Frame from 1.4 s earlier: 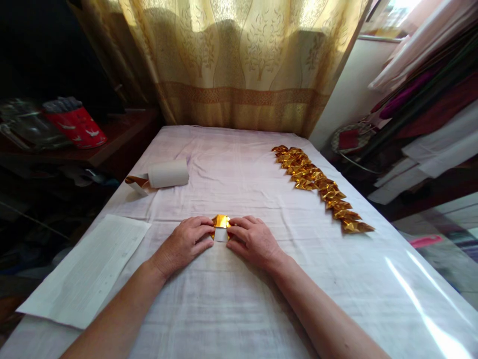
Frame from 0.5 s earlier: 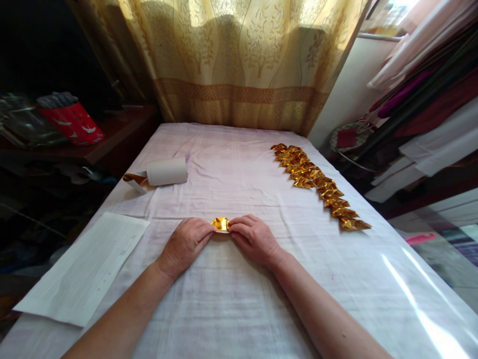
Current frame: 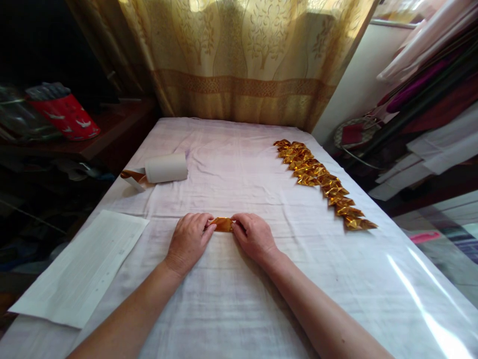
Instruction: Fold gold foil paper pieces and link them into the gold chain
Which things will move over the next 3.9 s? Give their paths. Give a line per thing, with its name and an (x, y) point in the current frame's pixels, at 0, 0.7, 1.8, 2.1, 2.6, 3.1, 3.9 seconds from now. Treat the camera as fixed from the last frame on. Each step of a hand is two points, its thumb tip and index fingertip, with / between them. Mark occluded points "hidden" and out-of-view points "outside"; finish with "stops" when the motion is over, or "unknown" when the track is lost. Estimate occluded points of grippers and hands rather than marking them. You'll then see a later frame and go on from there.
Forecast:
small folded gold foil piece: (223, 225) (217, 225) (223, 223) (223, 223) (226, 214) (226, 195) (228, 198)
left hand: (213, 224)/(212, 222) (213, 224)/(216, 221) (213, 238)/(218, 220) (215, 227)/(215, 224) (218, 211)/(217, 217) (216, 194)/(219, 191) (215, 195)/(218, 197)
right hand: (234, 224)/(231, 222) (216, 243)/(215, 218) (231, 241)/(228, 220) (232, 233)/(228, 221) (238, 215)/(231, 218) (238, 195)/(232, 194) (239, 196)/(234, 198)

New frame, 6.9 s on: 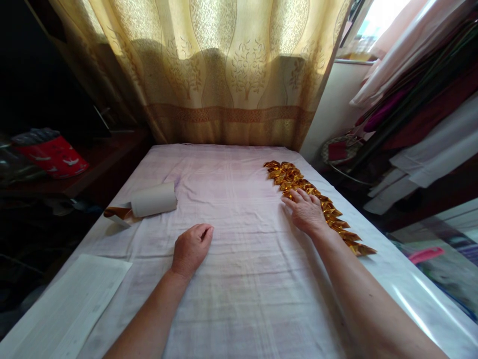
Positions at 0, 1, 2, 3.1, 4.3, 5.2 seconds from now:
small folded gold foil piece: (294, 202) (304, 212) stops
gold foil sheet with white back: hidden hidden (183, 215) (225, 268) (225, 259) (224, 260)
left hand: (210, 229)/(212, 233) (164, 202)/(148, 184) (180, 221)/(183, 211) (224, 253)/(221, 246) (216, 248)/(215, 248) (215, 248)/(215, 249)
right hand: (295, 206)/(282, 200) (248, 226)/(241, 221) (247, 239)/(239, 219) (239, 261)/(236, 264) (242, 251)/(243, 253) (241, 244)/(240, 252)

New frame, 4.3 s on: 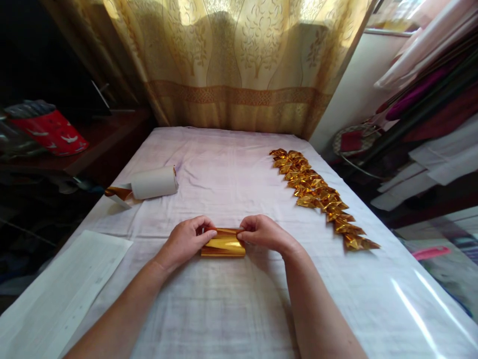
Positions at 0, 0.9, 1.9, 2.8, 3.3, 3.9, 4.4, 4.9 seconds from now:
left hand: (215, 232)/(214, 233) (214, 233)/(214, 233) (222, 244)/(224, 243) (224, 249)/(229, 241) (222, 252)/(227, 239) (225, 252)/(227, 240) (204, 252)/(214, 239) (204, 251)/(212, 227)
right hand: (241, 238)/(241, 239) (241, 230)/(239, 238) (240, 227)/(240, 233) (232, 240)/(231, 242) (238, 251)/(237, 246) (243, 249)/(239, 245) (243, 248)/(239, 244) (220, 246)/(223, 224)

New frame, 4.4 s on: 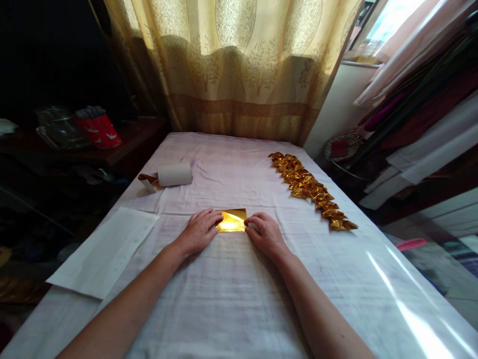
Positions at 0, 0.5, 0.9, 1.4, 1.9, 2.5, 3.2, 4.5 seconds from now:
left hand: (215, 228)/(223, 219) (215, 228)/(221, 209) (213, 228)/(220, 210) (212, 231)/(220, 216) (208, 230)/(219, 217) (223, 235)/(226, 229) (223, 234)/(226, 228) (222, 232)/(225, 225)
right hand: (247, 226)/(243, 223) (228, 224)/(230, 208) (243, 224)/(244, 209) (239, 235)/(234, 220) (236, 237)/(231, 229) (238, 233)/(232, 226) stops

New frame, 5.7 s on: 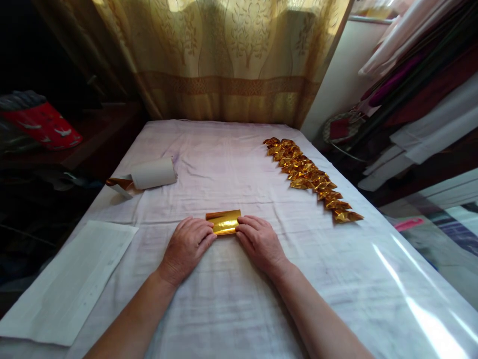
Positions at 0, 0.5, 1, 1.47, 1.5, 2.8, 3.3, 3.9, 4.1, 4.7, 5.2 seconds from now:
left hand: (216, 235)/(212, 237) (214, 236)/(213, 240) (212, 233)/(213, 235) (210, 233)/(211, 234) (210, 233)/(211, 234) (209, 235)/(209, 229) (212, 236)/(216, 236) (227, 252)/(233, 238) (226, 251)/(232, 237) (227, 252)/(233, 238) (226, 253)/(235, 239)
right hand: (238, 232)/(233, 230) (241, 233)/(240, 234) (244, 228)/(241, 231) (244, 228)/(243, 233) (243, 229)/(243, 233) (244, 229)/(243, 230) (247, 231)/(238, 231) (242, 231)/(233, 228) (242, 231)/(234, 229) (238, 231)/(236, 228) (249, 232)/(237, 226)

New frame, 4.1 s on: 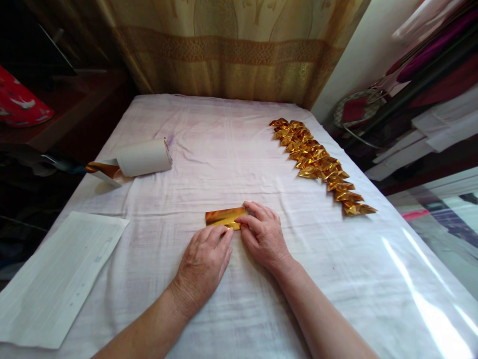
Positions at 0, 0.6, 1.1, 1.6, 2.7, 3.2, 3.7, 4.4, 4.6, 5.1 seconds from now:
left hand: (227, 246)/(233, 231) (227, 247)/(235, 232) (227, 247)/(237, 233) (227, 247)/(238, 233) (207, 241)/(215, 237) (207, 245)/(214, 238) (210, 246)/(217, 238) (208, 237)/(211, 238) (208, 236)/(210, 236) (227, 250)/(227, 231)
right hand: (244, 224)/(235, 221) (240, 224)/(238, 220) (252, 225)/(239, 219) (241, 223)/(240, 212) (242, 223)/(237, 216) (235, 227)/(235, 214) (242, 226)/(237, 213) (247, 225)/(245, 212) (247, 226)/(246, 219) (249, 231)/(241, 227)

